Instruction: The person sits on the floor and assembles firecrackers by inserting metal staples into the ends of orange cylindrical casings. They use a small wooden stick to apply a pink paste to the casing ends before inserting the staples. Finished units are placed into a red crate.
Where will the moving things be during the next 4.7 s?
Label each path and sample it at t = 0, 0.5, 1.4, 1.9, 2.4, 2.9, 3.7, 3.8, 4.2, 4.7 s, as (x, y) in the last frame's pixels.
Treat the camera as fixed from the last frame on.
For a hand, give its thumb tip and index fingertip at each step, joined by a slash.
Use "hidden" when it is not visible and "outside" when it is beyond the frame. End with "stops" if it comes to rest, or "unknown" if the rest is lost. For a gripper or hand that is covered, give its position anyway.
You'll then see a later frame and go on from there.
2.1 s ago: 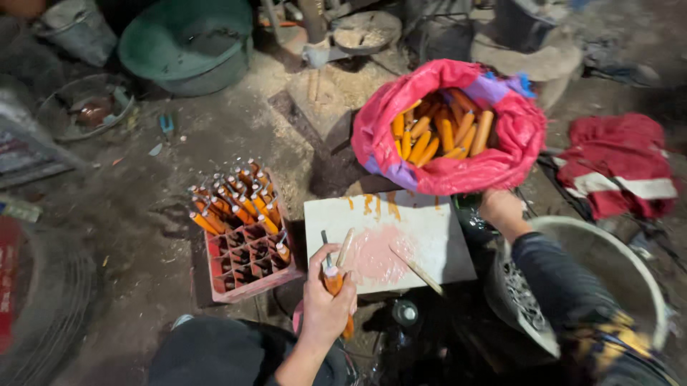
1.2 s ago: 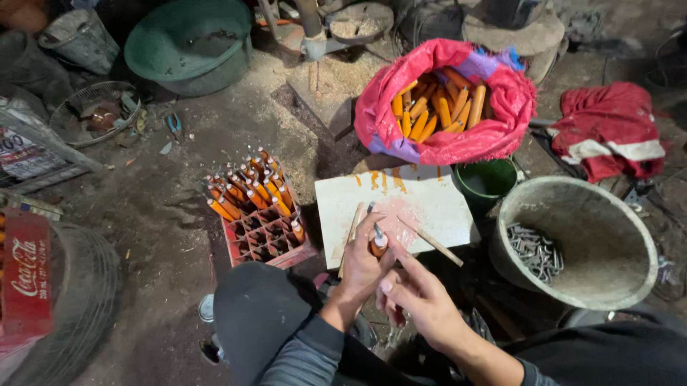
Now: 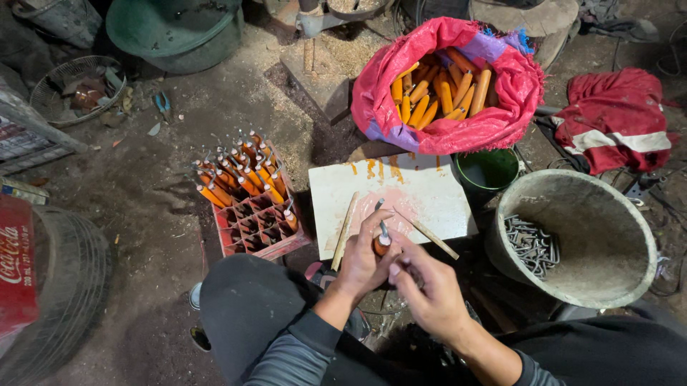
orange wooden handle with metal hook: (381, 243) (377, 244) (379, 245) (382, 248) (384, 249) (384, 245) (377, 239) (377, 239) (373, 225) (373, 222)
left hand: (399, 242)/(385, 211) (397, 242)/(383, 209) (393, 249)/(388, 211) (402, 250)/(392, 214) (400, 256)/(394, 215) (400, 250)/(394, 214) (384, 219)/(341, 182) (379, 216)/(339, 181) (341, 208)/(315, 185) (345, 211)/(354, 204)
right hand: (393, 272)/(393, 232) (373, 287)/(386, 236) (378, 273)/(381, 233) (389, 268)/(382, 242) (393, 260)/(386, 236) (395, 253)/(404, 219) (381, 243)/(372, 243) (376, 243)/(368, 249) (359, 240)/(363, 238) (359, 237)/(361, 232)

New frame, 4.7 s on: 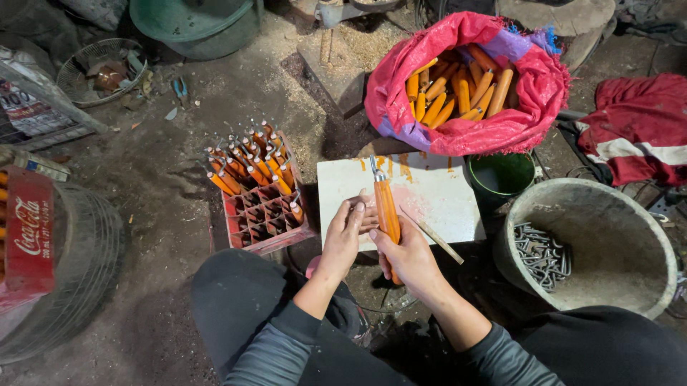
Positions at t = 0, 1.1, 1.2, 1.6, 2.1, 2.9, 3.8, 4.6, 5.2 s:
orange wooden handle with metal hook: (388, 218) (219, 179) (201, 174) (239, 177) (218, 172) (243, 172) (256, 173) hidden hidden
wooden stick with pink-coated tip: (434, 237) (434, 237) (434, 237) (434, 237) (434, 237) (434, 237) (434, 237) (423, 204) (427, 211)
left hand: (360, 204)/(369, 198) (196, 167)/(190, 158) (184, 165)/(173, 153) (231, 174)/(222, 165) (212, 173)/(202, 165) (243, 175)/(235, 164) (249, 175)/(240, 166) (234, 182)/(227, 177) (294, 168)/(296, 152)
right hand: (372, 232)/(374, 227) (351, 303)/(364, 297) (353, 302)/(370, 299) (382, 314)/(386, 308) (401, 313)/(405, 311) (381, 301)/(382, 295) (396, 249)/(402, 253) (433, 222)/(442, 215) (446, 221)/(447, 219)

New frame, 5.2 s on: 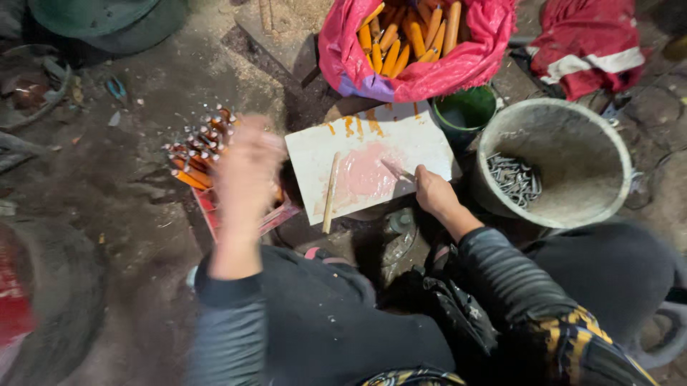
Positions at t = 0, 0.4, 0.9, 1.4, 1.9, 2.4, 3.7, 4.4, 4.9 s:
wooden stick with pink-coated tip: (400, 172) (386, 188) (381, 197) (410, 188) (387, 195) (374, 194) (383, 185) (384, 186) (368, 193)
small clear plastic bottle with white cap: (399, 223) (399, 223) (399, 223) (393, 226) (348, 237) (304, 248) (276, 232) stops
left hand: (261, 153)/(259, 137) (330, 215)/(319, 213) (328, 219)/(326, 217) (408, 232)/(407, 222) (353, 246)/(352, 236) (300, 249)/(292, 232) (270, 223)/(250, 215) (273, 227)/(263, 218) (290, 204)/(280, 203)
right hand: (420, 178)/(421, 176) (399, 211)/(397, 203) (394, 218)/(391, 212) (420, 206)/(424, 207) (396, 216)/(398, 212) (383, 205)/(390, 208) (393, 206)/(393, 201) (393, 206)/(396, 206) (372, 202)/(378, 209)

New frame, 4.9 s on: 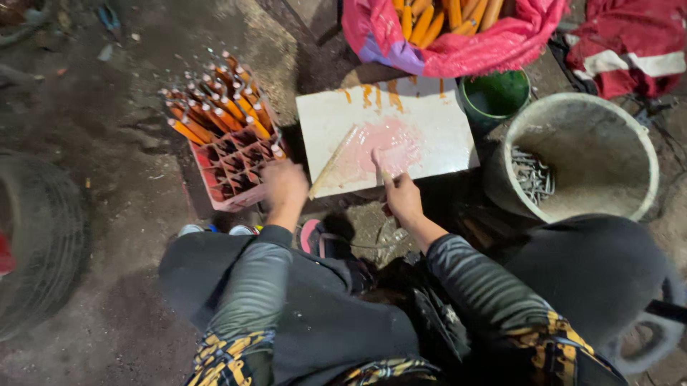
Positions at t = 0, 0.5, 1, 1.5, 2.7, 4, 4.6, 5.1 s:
pale wooden stick: (333, 162) (340, 156) (369, 177) (369, 167) (380, 159) (396, 146) (392, 151) (396, 152)
wooden stick with pink-coated tip: (382, 168) (374, 189) (389, 182) (379, 180) (390, 168) (385, 176) (391, 166) (391, 169)
left hand: (299, 170)/(287, 168) (342, 173)/(335, 175) (363, 189)/(357, 188) (350, 183)/(349, 196) (351, 181)/(347, 191) (354, 178)/(353, 177) (357, 178)/(348, 180) (357, 179)/(349, 181)
right hand: (386, 179)/(391, 187) (379, 182)/(375, 185) (387, 175)/(374, 183) (403, 203)/(400, 194) (403, 181)/(404, 185) (398, 189)/(401, 191) (402, 179)/(405, 181) (402, 180)/(406, 183)

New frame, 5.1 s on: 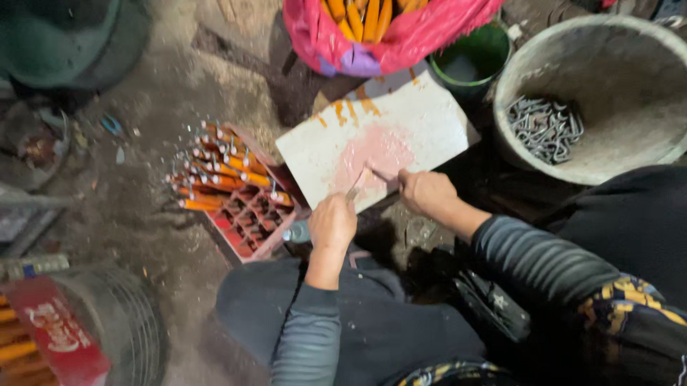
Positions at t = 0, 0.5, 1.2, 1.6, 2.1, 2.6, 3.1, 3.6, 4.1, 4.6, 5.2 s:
pale wooden stick: (357, 184) (359, 176) (359, 175) (357, 177) (356, 184) (356, 183) (358, 178) (362, 177) (362, 180) (363, 185) (348, 173)

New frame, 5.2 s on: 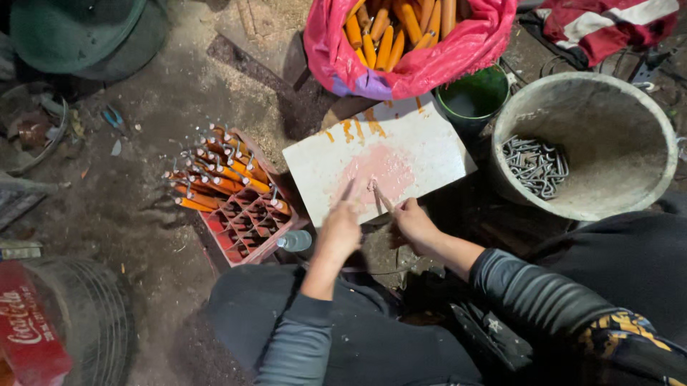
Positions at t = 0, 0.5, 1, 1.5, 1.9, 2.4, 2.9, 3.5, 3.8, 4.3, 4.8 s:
pale wooden stick: (348, 193) (367, 209) (358, 205) (358, 202) (358, 204) (359, 206) (360, 201) (356, 209) (359, 206) (363, 203) (357, 204)
wooden stick with pink-coated tip: (385, 202) (387, 202) (383, 196) (386, 193) (385, 196) (383, 201) (384, 207) (388, 198) (389, 209) (391, 201) (404, 183)
left hand: (352, 214)/(352, 217) (383, 239)/(377, 216) (353, 228)/(351, 222) (347, 225)/(351, 221) (345, 226)/(352, 221) (349, 223)/(353, 222) (346, 223)/(351, 220) (348, 224)/(356, 214) (347, 223)/(352, 218) (350, 224)/(350, 224) (340, 220)/(341, 215)
right hand: (395, 208)/(396, 217) (393, 209)/(389, 212) (401, 219)/(401, 206) (409, 213)/(403, 203) (407, 213)/(401, 202) (401, 216)/(403, 213) (396, 214)/(404, 215) (403, 210)/(408, 210) (403, 219)/(407, 219) (403, 212)/(408, 212) (425, 194)/(426, 191)

